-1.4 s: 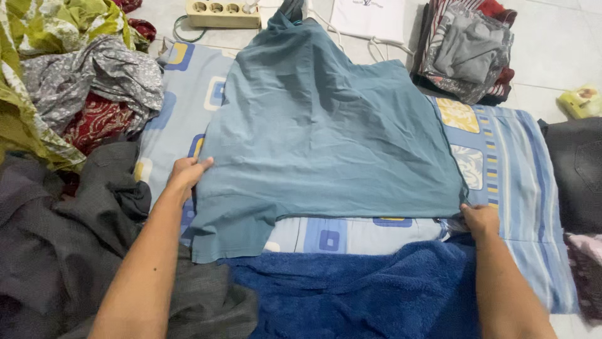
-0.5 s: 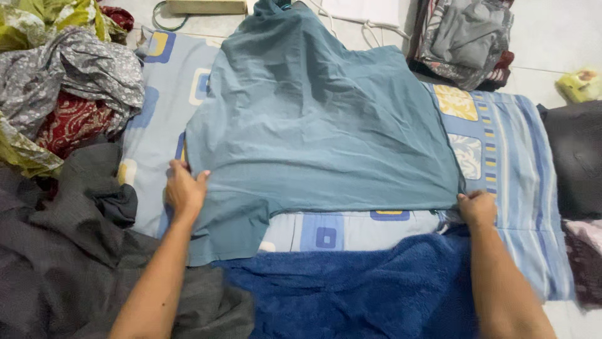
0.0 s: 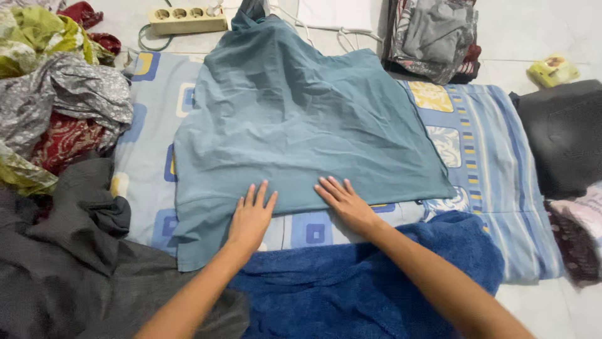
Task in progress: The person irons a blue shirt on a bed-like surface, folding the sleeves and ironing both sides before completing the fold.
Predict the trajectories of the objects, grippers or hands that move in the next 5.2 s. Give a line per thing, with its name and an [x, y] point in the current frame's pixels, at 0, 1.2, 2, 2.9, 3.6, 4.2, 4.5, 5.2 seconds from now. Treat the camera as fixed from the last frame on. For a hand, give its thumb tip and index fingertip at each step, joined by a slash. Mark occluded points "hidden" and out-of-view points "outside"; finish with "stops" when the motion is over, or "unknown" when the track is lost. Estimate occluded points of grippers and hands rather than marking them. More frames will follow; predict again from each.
blue T-shirt: [301, 134] [299, 136] [300, 148] [289, 138] [302, 139] [298, 136] [303, 141] [303, 141]
grey electric iron: [251, 9] [251, 9] [251, 9] [251, 9] [251, 9] [251, 9] [251, 9] [264, 26]
left hand: [260, 218]/[274, 191] [238, 159]/[232, 135] [196, 231]/[201, 235] [196, 219]/[189, 196] [283, 198]/[266, 170] [254, 164]/[243, 139] [261, 161]/[241, 136] [260, 156]/[243, 134]
right hand: [332, 215]/[316, 189] [354, 161]/[357, 140] [250, 223]/[246, 220] [214, 237]/[210, 232] [306, 179]/[306, 160] [393, 150]/[405, 136] [294, 69]/[302, 42] [274, 45]/[286, 41]

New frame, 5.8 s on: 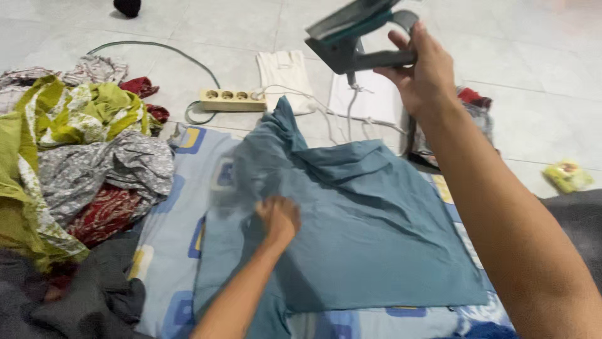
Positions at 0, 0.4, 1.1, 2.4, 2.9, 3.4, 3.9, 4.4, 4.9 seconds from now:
blue T-shirt: [334, 226] [340, 219] [340, 219] [313, 225] [312, 217] [307, 217] [314, 218] [315, 219] [319, 218]
grey electric iron: [357, 38] [469, 45] [328, 286] [236, 225] [227, 220] [229, 232] [350, 256] [305, 284] [447, 269]
left hand: [298, 208]/[292, 205] [349, 110]/[334, 80] [206, 230]/[177, 235] [208, 265]/[200, 267] [211, 280]/[203, 276] [201, 281]/[188, 285] [197, 285]/[199, 283] [198, 278]/[193, 273] [237, 264]/[233, 256]
right hand: [425, 27]/[408, 31] [568, 61]/[535, 78] [302, 260]/[320, 248] [246, 208]/[247, 202] [233, 202]/[236, 198] [239, 211]/[240, 206] [360, 243]/[372, 235] [324, 279]/[317, 260] [455, 260]/[456, 246]

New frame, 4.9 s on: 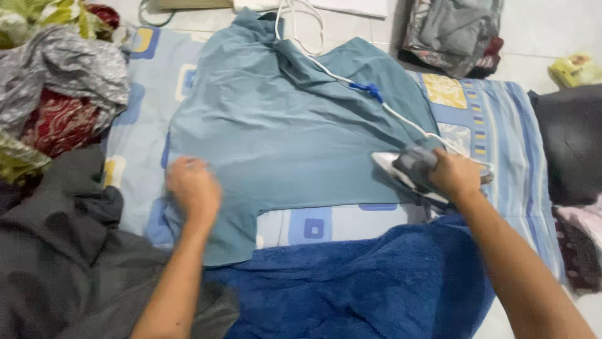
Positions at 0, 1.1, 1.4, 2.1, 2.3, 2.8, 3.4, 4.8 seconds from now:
grey electric iron: [419, 174] [408, 119] [377, 171] [329, 167] [319, 106] [304, 131] [267, 116] [402, 128]
left hand: [214, 173]/[210, 166] [279, 200]/[296, 169] [282, 153]/[276, 128] [243, 147]/[233, 124] [244, 149]/[232, 126] [194, 140]/[173, 138] [183, 142]/[179, 146] [271, 138]/[257, 116]
right hand: [428, 168]/[431, 155] [425, 111]/[427, 105] [399, 172]/[390, 157] [346, 161]/[338, 150] [332, 97]/[333, 92] [317, 124]/[321, 117] [278, 109]/[281, 105] [417, 117]/[424, 112]

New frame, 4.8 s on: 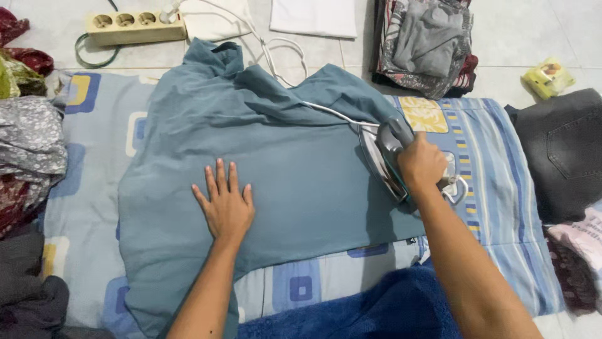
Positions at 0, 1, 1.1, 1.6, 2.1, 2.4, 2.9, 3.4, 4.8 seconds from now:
grey electric iron: [393, 160] [410, 182] [409, 187] [416, 160] [359, 245] [366, 244] [331, 252] [402, 235] [428, 206]
left hand: [249, 186]/[230, 162] [252, 193]/[232, 171] [251, 194]/[231, 173] [272, 219]/[252, 185] [224, 266]/[230, 230] [223, 266]/[225, 233] [225, 267]/[213, 233] [221, 262]/[207, 231] [137, 244]/[132, 249]
right hand: [409, 149]/[416, 143] [426, 176]/[432, 167] [423, 181]/[431, 171] [428, 153]/[433, 145] [376, 238]/[360, 216] [384, 233]/[371, 217] [351, 241]/[336, 221] [419, 224]/[412, 204] [440, 194]/[450, 185]

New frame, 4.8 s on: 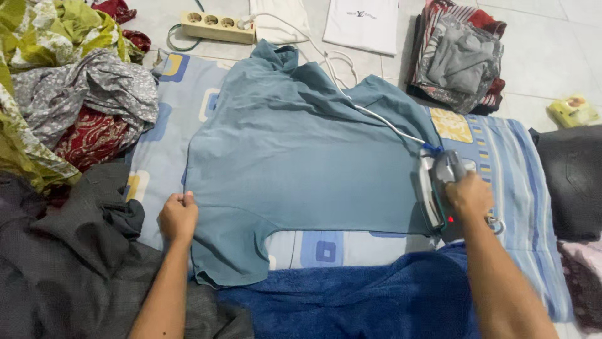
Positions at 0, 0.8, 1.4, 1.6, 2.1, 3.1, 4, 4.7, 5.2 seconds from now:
blue T-shirt: [310, 158] [310, 158] [310, 158] [310, 158] [310, 158] [310, 158] [314, 147] [320, 117] [326, 126]
grey electric iron: [442, 193] [222, 134] outside outside [236, 12] [261, 17] stops
left hand: [190, 194]/[184, 199] [196, 189]/[191, 190] [184, 97]/[135, 58] outside [193, 107]/[172, 86] [236, 194]/[234, 169] [177, 185]/[188, 177] [191, 159]/[190, 153] [153, 147]/[156, 148]
right hand: [454, 187]/[465, 181] [238, 122]/[248, 113] [217, 41]/[216, 4] outside [237, 61]/[236, 41] [434, 212]/[439, 187] [454, 188]/[447, 182] [440, 160]/[447, 163] [474, 193]/[471, 197]

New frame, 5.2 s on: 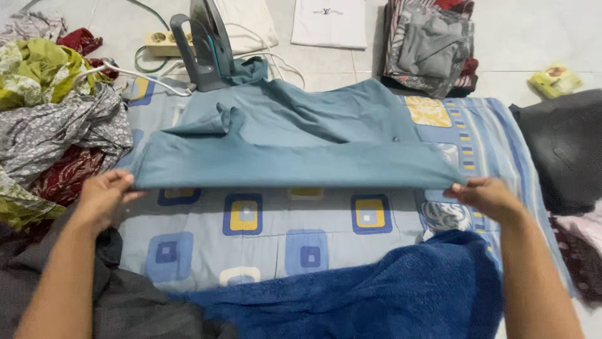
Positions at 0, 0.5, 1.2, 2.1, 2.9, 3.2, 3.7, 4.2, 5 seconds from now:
blue T-shirt: [296, 137] [298, 150] [297, 157] [294, 159] [292, 159] [292, 159] [306, 158] [296, 123] [294, 46]
left hand: [130, 177]/[134, 178] [162, 193]/[158, 195] [154, 207]/[151, 211] [343, 182]/[338, 155] [360, 184]/[362, 173] [360, 181]/[360, 162] [298, 229]/[306, 198] [140, 141]/[152, 120] outside
right hand: [455, 186]/[453, 190] [435, 201]/[430, 207] [440, 207]/[445, 203] [405, 134]/[409, 134] [440, 181]/[431, 196] [413, 181]/[420, 188] [367, 221]/[356, 194] [443, 141]/[435, 132] outside

